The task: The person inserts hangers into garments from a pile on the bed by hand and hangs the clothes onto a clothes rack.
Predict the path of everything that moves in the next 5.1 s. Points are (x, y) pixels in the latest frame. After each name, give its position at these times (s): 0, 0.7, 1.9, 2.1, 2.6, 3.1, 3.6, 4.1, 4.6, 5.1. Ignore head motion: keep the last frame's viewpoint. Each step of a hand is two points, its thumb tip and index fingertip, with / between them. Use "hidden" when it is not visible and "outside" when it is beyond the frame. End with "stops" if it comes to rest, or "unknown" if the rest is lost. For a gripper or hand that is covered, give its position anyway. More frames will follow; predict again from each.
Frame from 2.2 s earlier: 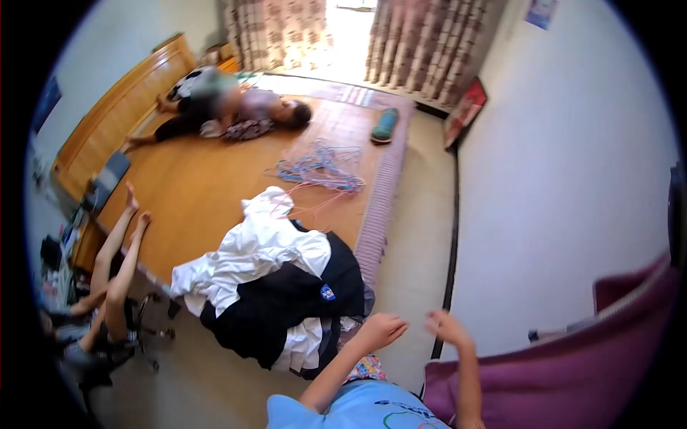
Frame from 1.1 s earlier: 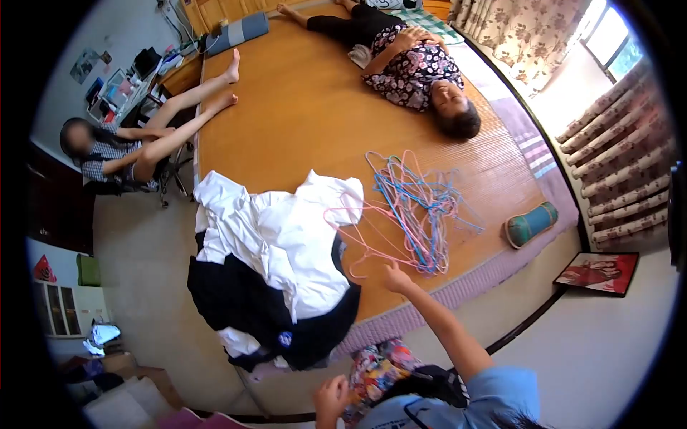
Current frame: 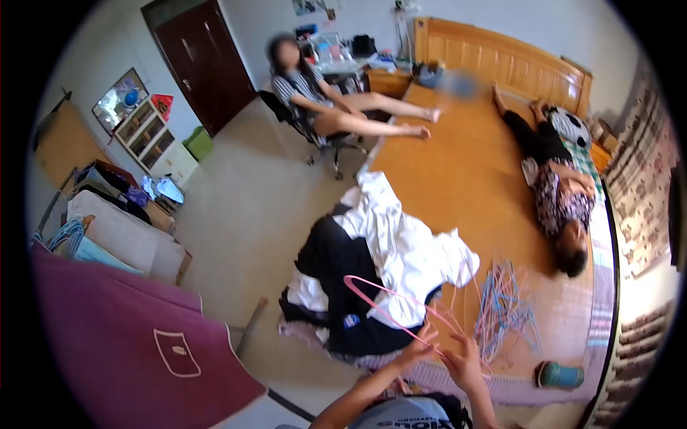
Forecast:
pink plastic hanger: (403, 316) (263, 383) (143, 239) (178, 208) (200, 142) (242, 127) (288, 147) (324, 224) (316, 256) (308, 254)
black garment: (341, 273) (341, 273) (341, 273) (341, 273) (341, 273) (341, 273) (341, 273) (341, 273) (341, 273) (329, 267)
left hand: (430, 347)/(427, 322) (312, 381)/(312, 371) (154, 240)/(159, 254) (174, 219)/(180, 222) (193, 165)/(223, 155) (235, 138)/(241, 140) (291, 158)/(295, 160) (335, 219)/(334, 231) (321, 243)/(324, 241) (335, 237)/(347, 236)
right hand: (444, 358)/(447, 354) (343, 395)/(343, 389) (189, 283)/(192, 280) (212, 263)/(230, 249) (223, 192)/(239, 175) (234, 176)/(250, 175) (253, 181)/(269, 177) (281, 228)/(297, 234) (277, 259)/(287, 273) (268, 247)/(275, 263)

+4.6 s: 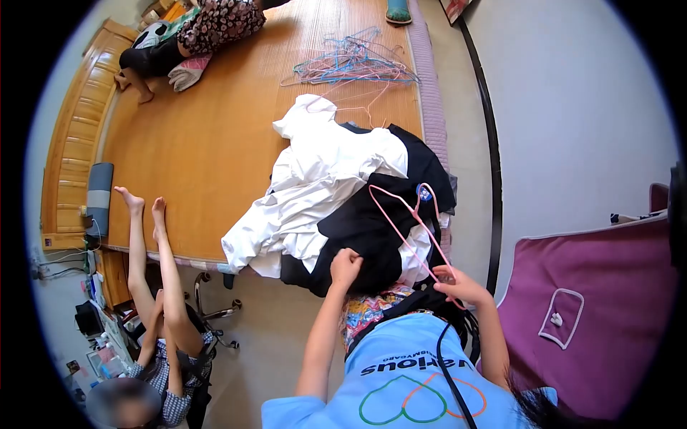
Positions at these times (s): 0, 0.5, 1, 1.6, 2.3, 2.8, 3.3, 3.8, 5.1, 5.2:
pink plastic hanger: (414, 234) (416, 247) (425, 265) (408, 287) (382, 295) (335, 423) outside outside outside outside
black garment: (363, 236) (370, 251) (371, 250) (362, 261) (360, 250) (320, 383) outside outside outside outside
left hand: (362, 262)/(356, 260) (347, 247)/(336, 235) (368, 283)/(365, 270) (355, 291)/(358, 283) (337, 330)/(331, 321) outside outside outside outside outside
right hand: (435, 287)/(436, 270) (428, 309)/(434, 291) (451, 346)/(454, 317) (470, 328)/(461, 297) (458, 290)/(422, 271) (367, 403)/(346, 395) outside outside outside outside

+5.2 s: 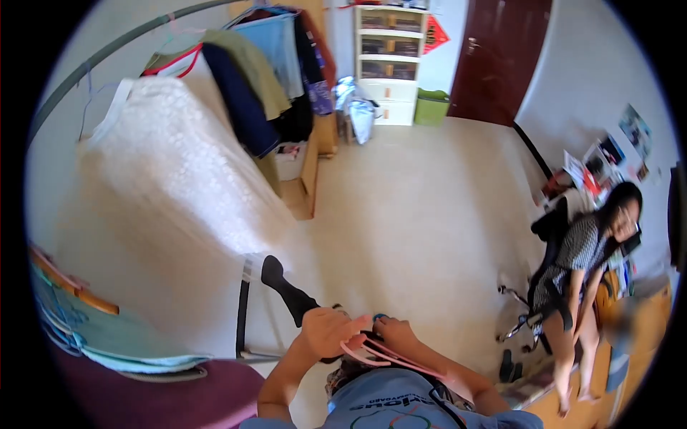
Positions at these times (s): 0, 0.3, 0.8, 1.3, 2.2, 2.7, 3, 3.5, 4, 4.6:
pink plastic hanger: (390, 359) (358, 269) (344, 245) (336, 155) (342, 69) (312, 74) (262, 58) (205, 33) (151, 72) hidden
black garment: (311, 313) (355, 284) (388, 222) (351, 154) (355, 73) (332, 70) (289, 63) (219, 50) (184, 118) hidden
left hand: (364, 331)/(367, 316) (317, 274)/(304, 265) (351, 247)/(345, 252) (340, 164)/(339, 168) (317, 80)/(312, 82) (335, 87)/(334, 90) (293, 66)/(292, 69) (246, 39)/(237, 32) (264, 60)/(263, 50) (366, 190)/(366, 197)
right hand: (371, 340)/(376, 333) (415, 248)/(415, 234) (363, 233)/(360, 232) (357, 143)/(349, 137) (365, 65)/(367, 63) (303, 62)/(302, 58) (242, 52)/(240, 48) (176, 32)/(171, 32) (154, 69)/(147, 68) (291, 193)/(292, 191)

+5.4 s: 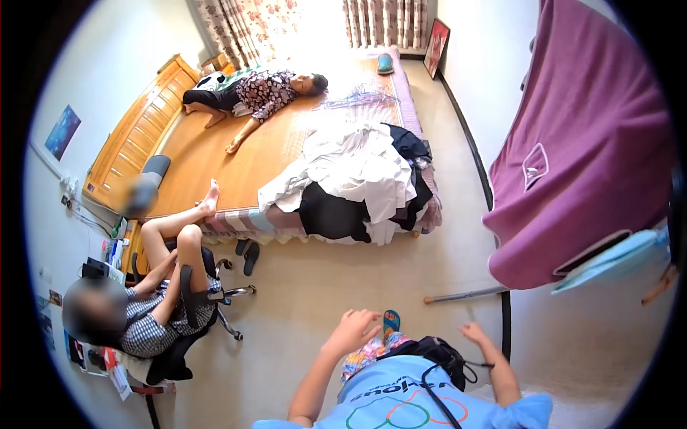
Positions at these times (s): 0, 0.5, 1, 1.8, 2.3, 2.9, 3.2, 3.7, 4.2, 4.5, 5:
white shirt: (363, 169) (363, 169) (366, 165) (405, 121) (379, 80) (393, 79) (385, 82) (383, 94) (388, 103) (388, 100) (386, 97)
pink plastic hanger: hidden hidden (361, 117) (361, 117) (361, 117) (361, 117) (361, 117) (357, 118) (358, 114) (357, 106) (336, 54)
left hand: (378, 330)/(378, 318) (350, 209)/(348, 206) (359, 172)/(352, 173) (390, 75)/(386, 76) (392, 20)/(386, 25) (403, 51)/(408, 54) (405, 48)/(410, 51) (405, 48)/(408, 50) (412, 59)/(413, 61) (409, 62)/(414, 66) (406, 61)/(412, 64)
right hand: (457, 328)/(459, 331) (395, 198)/(401, 187) (382, 179)/(385, 176) (458, 112)/(460, 114) (412, 66)/(413, 66) (399, 105)/(398, 109) (385, 102)/(379, 105) (379, 110)/(373, 111) (384, 112)/(382, 113) (378, 99)/(379, 100) (361, 49)/(359, 53)

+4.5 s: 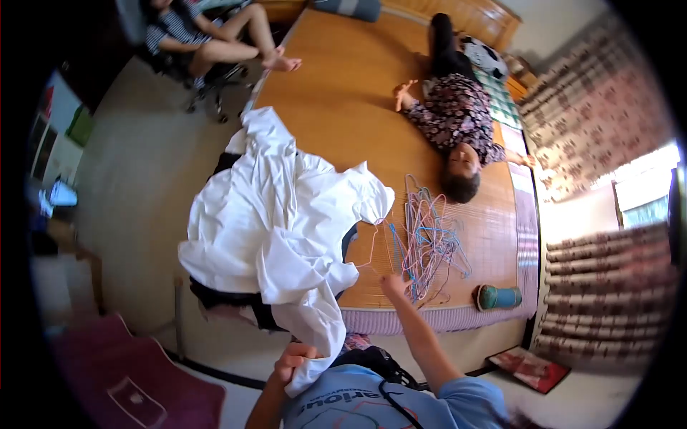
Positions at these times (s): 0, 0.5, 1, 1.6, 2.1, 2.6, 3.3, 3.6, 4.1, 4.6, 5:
pink plastic hanger: (381, 242) (465, 201) (422, 194) (247, 328) (320, 248) (355, 285) (379, 342) (363, 362) (353, 352) (385, 322) (387, 301)
left hand: (298, 360)/(301, 367) (300, 356)/(300, 364) (341, 360)/(339, 344) (278, 363)/(290, 310) (293, 370)/(274, 325) (311, 378)/(319, 345) (294, 358)/(300, 343) (288, 359)/(288, 340) (292, 336)/(297, 322) (291, 313)/(281, 287) (284, 286)/(282, 279)
right hand: (381, 279)/(383, 280) (462, 256)/(456, 252) (488, 297)/(478, 288) (295, 354)/(293, 349) (288, 341)/(281, 338) (324, 371)/(316, 366) (426, 352)/(441, 345) (423, 359)/(430, 331) (410, 382)/(393, 343) (414, 356)/(411, 328) (420, 348)/(420, 318)

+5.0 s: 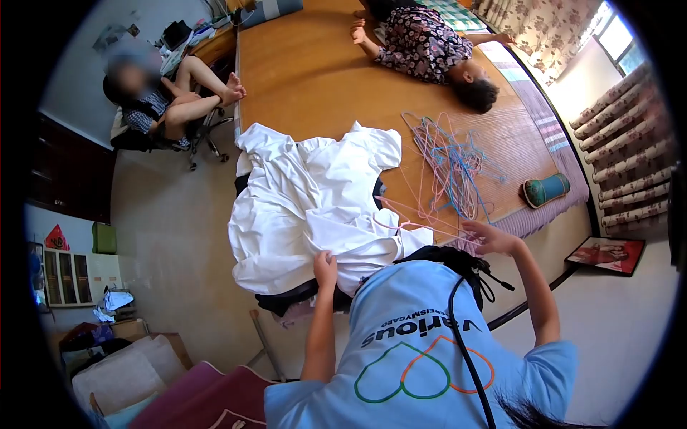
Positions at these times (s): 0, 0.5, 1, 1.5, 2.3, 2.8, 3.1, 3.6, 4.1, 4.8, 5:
white shirt: (354, 241) (337, 234) (354, 244) (361, 245) (370, 246) (378, 238) (376, 218) (356, 261) (330, 312) (322, 355) (329, 386)
pink plastic hanger: (427, 223) (412, 247) (414, 239) (419, 250) (415, 247) (431, 235) (416, 213) (383, 298) (381, 351) (345, 380) (347, 408)
left hand: (332, 256)/(329, 252) (323, 206)/(319, 200) (317, 223)/(314, 223) (318, 224)/(316, 221) (332, 227)/(332, 220) (356, 222)/(356, 211) (386, 212)/(392, 195) (374, 313)/(353, 294) (385, 374)/(373, 373) (357, 412)/(343, 416) (369, 427)/outside
right hand: (477, 254)/(464, 223) (505, 274)/(474, 231) (504, 267)/(472, 228) (509, 271)/(480, 230) (495, 252)/(461, 216) (502, 249)/(472, 209) (472, 247)/(448, 200) (445, 283)/(415, 231) (414, 295)/(377, 263) (338, 279)/(310, 287) (317, 319)/(289, 335)

